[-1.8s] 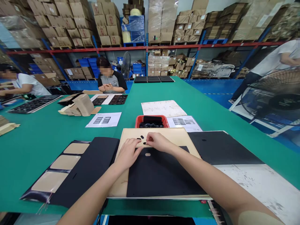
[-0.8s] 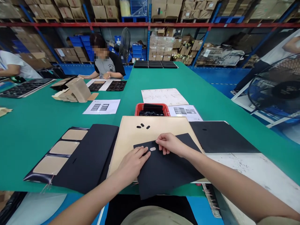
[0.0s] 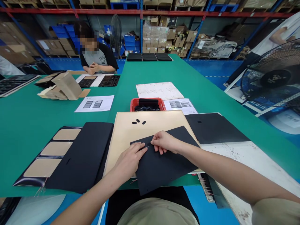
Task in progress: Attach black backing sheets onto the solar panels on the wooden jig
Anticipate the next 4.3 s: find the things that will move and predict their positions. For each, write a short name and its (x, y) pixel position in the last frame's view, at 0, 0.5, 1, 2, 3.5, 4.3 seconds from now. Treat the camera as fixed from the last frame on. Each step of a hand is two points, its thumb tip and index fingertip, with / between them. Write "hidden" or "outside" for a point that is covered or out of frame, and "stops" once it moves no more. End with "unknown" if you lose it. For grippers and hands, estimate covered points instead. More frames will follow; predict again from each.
black backing sheet: (164, 161) (165, 160) (165, 160) (165, 159) (169, 159) (165, 148)
small black oval patch: (149, 144) (150, 143) (149, 144) (151, 144) (151, 144) (148, 134)
left hand: (137, 154)/(147, 149) (138, 154)/(147, 149) (138, 153)/(147, 149) (136, 153)/(148, 145) (138, 152)/(149, 143) (147, 157)/(146, 137)
right hand: (151, 142)/(154, 145) (152, 141)/(155, 144) (152, 142)/(154, 146) (158, 137)/(158, 141) (161, 150)/(152, 145) (156, 144)/(153, 134)

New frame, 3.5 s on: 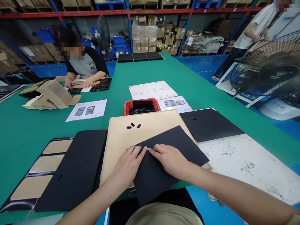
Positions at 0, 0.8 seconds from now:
black backing sheet: (166, 164) (161, 152)
small black oval patch: (148, 149) (144, 139)
left hand: (135, 159)/(146, 148) (144, 164)/(141, 142)
right hand: (158, 155)/(149, 150) (153, 149)/(148, 139)

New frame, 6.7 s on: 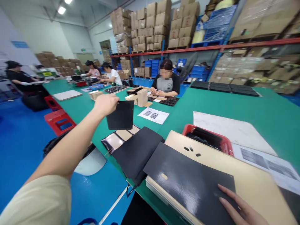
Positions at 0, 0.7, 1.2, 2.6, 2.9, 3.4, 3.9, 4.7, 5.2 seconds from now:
black backing sheet: hidden (207, 191) (215, 205) hidden hidden hidden hidden hidden hidden
three-cell solar panel: (120, 115) (178, 117) (219, 160) (216, 189) (215, 189) (216, 190) (213, 188) (211, 193) (211, 192)
left hand: (118, 103)/(116, 104) (168, 110)/(158, 106) (192, 142)/(185, 138) (190, 171)/(183, 169) (188, 171)/(181, 167) (189, 171)/(179, 168) (189, 170)/(177, 167) (172, 163)/(175, 159) (170, 151)/(173, 148)

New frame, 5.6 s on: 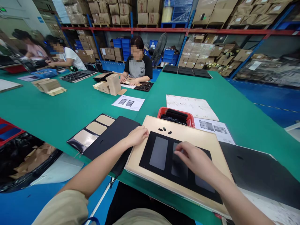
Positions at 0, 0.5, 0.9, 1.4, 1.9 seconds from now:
left hand: (146, 135)/(147, 138) (146, 135)/(148, 137) (148, 139)/(151, 139) (146, 139)/(152, 139) (148, 161)/(154, 138)
right hand: (177, 151)/(177, 152) (154, 141)/(150, 138) (154, 138)/(150, 135) (135, 186)/(138, 164) (191, 160)/(195, 147)

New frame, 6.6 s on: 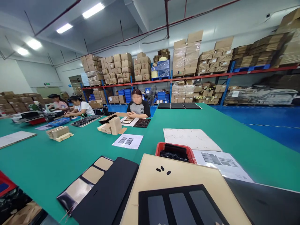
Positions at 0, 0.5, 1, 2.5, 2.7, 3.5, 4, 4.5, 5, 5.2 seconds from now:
black backing sheet: hidden (186, 209) (184, 211) (183, 208) (183, 208) (182, 211) outside outside stops
small black oval patch: (168, 173) (168, 173) (168, 173) (170, 197) (174, 196) (179, 193) (179, 186) (167, 195) stops

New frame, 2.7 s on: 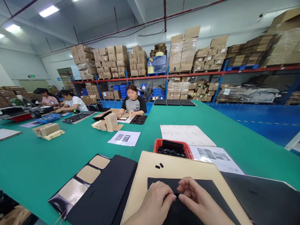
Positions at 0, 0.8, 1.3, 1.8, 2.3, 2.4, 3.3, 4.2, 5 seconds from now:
black backing sheet: (185, 205) (183, 207) (189, 222) outside outside stops
small black oval patch: (177, 195) (181, 190) (181, 184) (168, 193) (168, 194) (168, 195) (169, 195) (170, 194) hidden
left hand: (172, 194)/(175, 202) (162, 216)/(168, 191) (157, 224)/(167, 200) (153, 210)/(165, 201) (154, 209)/(166, 202) (155, 209)/(166, 202) (155, 207)/(166, 203) (154, 203)/(168, 197) (154, 201)/(171, 193)
right hand: (179, 193)/(179, 191) (185, 189)/(188, 197) (183, 183)/(187, 192) (170, 192)/(172, 195) (171, 195)/(175, 199) (171, 195)/(175, 200) (171, 194)/(174, 199) (170, 196)/(175, 200) (180, 185)/(178, 189)

